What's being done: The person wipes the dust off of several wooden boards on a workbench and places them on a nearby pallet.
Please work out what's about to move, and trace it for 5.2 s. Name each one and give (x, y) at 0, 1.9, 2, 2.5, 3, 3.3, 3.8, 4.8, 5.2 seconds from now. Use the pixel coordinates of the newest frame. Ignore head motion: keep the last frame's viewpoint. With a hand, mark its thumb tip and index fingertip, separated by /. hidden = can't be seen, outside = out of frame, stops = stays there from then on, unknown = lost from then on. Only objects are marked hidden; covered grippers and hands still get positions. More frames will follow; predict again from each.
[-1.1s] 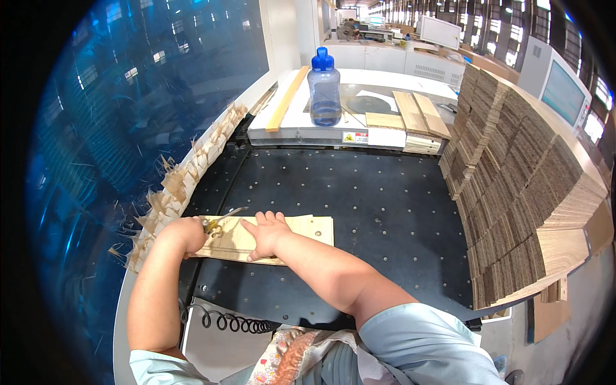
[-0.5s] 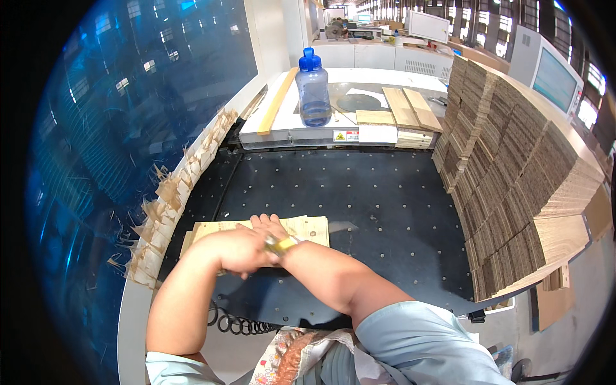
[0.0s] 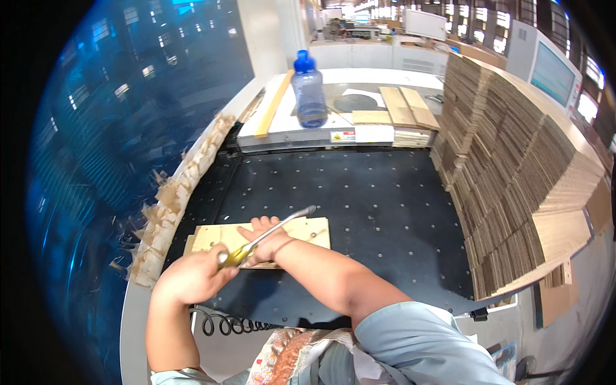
air blow gun with yellow handle: (237, 256) (102, 375) (173, 337) (234, 335) (238, 325) (238, 325) (238, 325) hidden hidden
stack of drilled wooden boards: (262, 239) (258, 238) (259, 237) (258, 238) (262, 237) (337, 210) (401, 256) (382, 280) (383, 279)
stack of plain wooden boards: hidden (248, 260) (248, 260) (248, 260) (248, 260) (248, 260) (252, 241) (276, 201) (284, 182)
left hand: (235, 277)/(226, 266) (110, 384)/(111, 367) (191, 351)/(191, 338) (243, 334)/(238, 333) (255, 342)/(248, 341) (251, 332)/(236, 319) (252, 267)/(259, 223) (267, 227)/(279, 183) (279, 200)/(295, 171)
right hand: (251, 267)/(242, 229) (260, 262)/(250, 224) (259, 263)/(249, 224) (263, 264)/(251, 224) (265, 260)/(251, 224) (352, 240)/(341, 197) (407, 282)/(404, 242) (393, 295)/(373, 266) (392, 285)/(373, 269)

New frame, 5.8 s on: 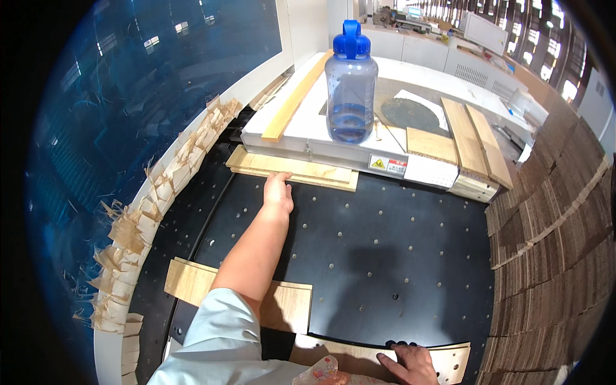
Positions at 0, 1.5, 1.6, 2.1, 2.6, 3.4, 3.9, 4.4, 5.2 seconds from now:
stack of drilled wooden boards: (383, 363) (384, 361) (382, 361) (385, 360) (386, 364) (394, 346) (394, 339) (399, 336) (388, 350)
stack of plain wooden boards: (292, 169) (285, 165) (283, 166) (285, 165) (248, 160) stops
left hand: (288, 173)/(281, 168) (293, 160)/(274, 163) (291, 161)/(272, 164) (287, 165)/(274, 164) (318, 351)/(336, 325) (336, 366)/(365, 334) (336, 359)/(365, 326) (335, 348)/(363, 326) (300, 368)/(310, 353)
right hand: (396, 369)/(381, 356) (392, 369)/(381, 353) (391, 369)/(379, 353) (391, 368)/(378, 351) (375, 381)/(375, 347) (379, 373)/(374, 340) (380, 366)/(377, 332) (377, 361)/(375, 329) (378, 366)/(376, 334)

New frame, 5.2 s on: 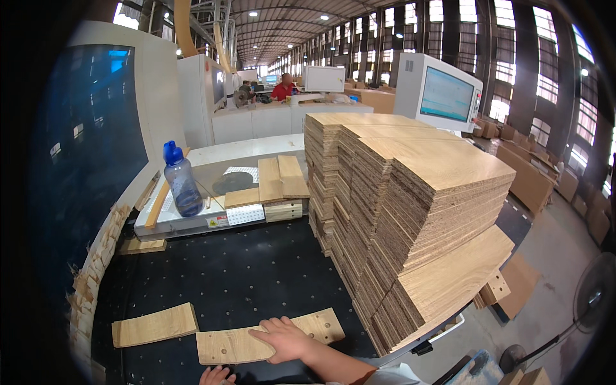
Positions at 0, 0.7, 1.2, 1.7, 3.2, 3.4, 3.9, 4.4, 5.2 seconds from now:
left hand: outside/(228, 370) (221, 362)/(226, 359) (225, 368)/(230, 366) (250, 336)/(245, 320) (247, 341)/(241, 330) (249, 344)/(244, 330) (281, 358)/(271, 326) unknown
right hand: (274, 359)/(252, 330) (268, 360)/(246, 331) (271, 359)/(251, 330) (271, 357)/(252, 329) (270, 364)/(251, 336) (271, 364)/(252, 335) (282, 362)/(267, 338) stops

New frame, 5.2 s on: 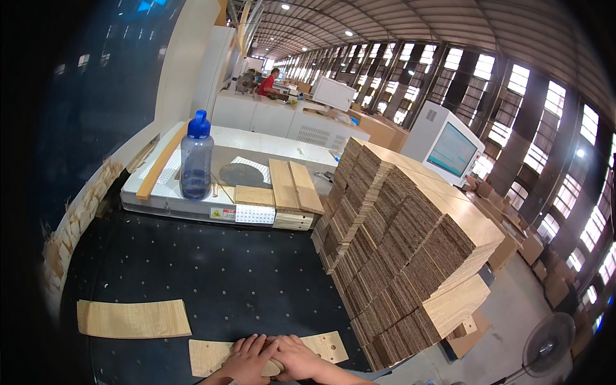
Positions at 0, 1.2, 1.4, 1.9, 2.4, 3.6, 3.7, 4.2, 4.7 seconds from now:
stack of drilled wooden boards: (269, 355) (269, 356) (269, 356) (270, 357) (267, 357) (270, 357) (271, 356) (277, 346) (263, 341)
left hand: (269, 376)/(273, 343) (268, 375)/(276, 341) (268, 374)/(276, 341) (269, 376)/(276, 341) (269, 375)/(272, 340) (267, 377)/(273, 342) (266, 377)/(271, 341) (254, 369)/(261, 332) (239, 362)/(242, 325)
right hand: (279, 375)/(263, 347) (275, 373)/(265, 347) (275, 374)/(265, 347) (276, 375)/(263, 348) (274, 375)/(262, 349) (275, 376)/(260, 348) (273, 376)/(259, 349) (259, 374)/(251, 347) (252, 364)/(245, 350)

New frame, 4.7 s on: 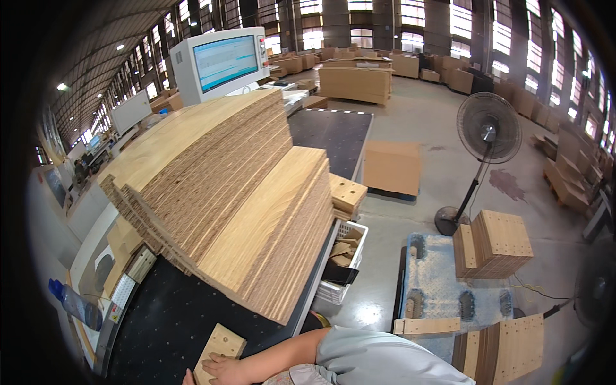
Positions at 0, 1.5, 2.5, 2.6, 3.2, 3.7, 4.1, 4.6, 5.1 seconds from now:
stack of drilled wooden boards: (212, 366) (217, 377) stops
left hand: outside/(186, 370) outside/(208, 369) outside/(207, 366) outside/(207, 367) outside/(204, 368) outside/(204, 369) stops
right hand: outside/(213, 382) (255, 381)/(232, 377) (252, 379)/(231, 375) (252, 379)/(231, 375) (250, 379)/(228, 376) (248, 380)/(228, 377) (250, 380)/(229, 377) outside outside

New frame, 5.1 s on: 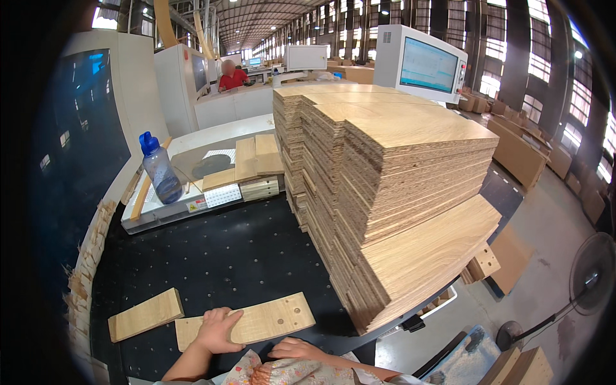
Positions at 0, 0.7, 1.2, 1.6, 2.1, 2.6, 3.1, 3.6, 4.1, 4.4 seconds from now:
left hand: (243, 349)/(239, 315) (251, 350)/(249, 316) (254, 352)/(252, 319) (255, 354)/(252, 320) (254, 353)/(252, 319) (255, 353)/(253, 319) (255, 351)/(251, 320) (250, 352)/(247, 319) (237, 354)/(237, 321) (247, 345)/(246, 312)
right hand: (283, 365)/(268, 355) (285, 356)/(277, 347) (280, 328)/(274, 311) (276, 332)/(272, 314) (276, 329)/(273, 314) (278, 328)/(274, 313) (276, 329)/(273, 314) (276, 337)/(270, 323) (272, 354)/(257, 339) (278, 347)/(266, 333)

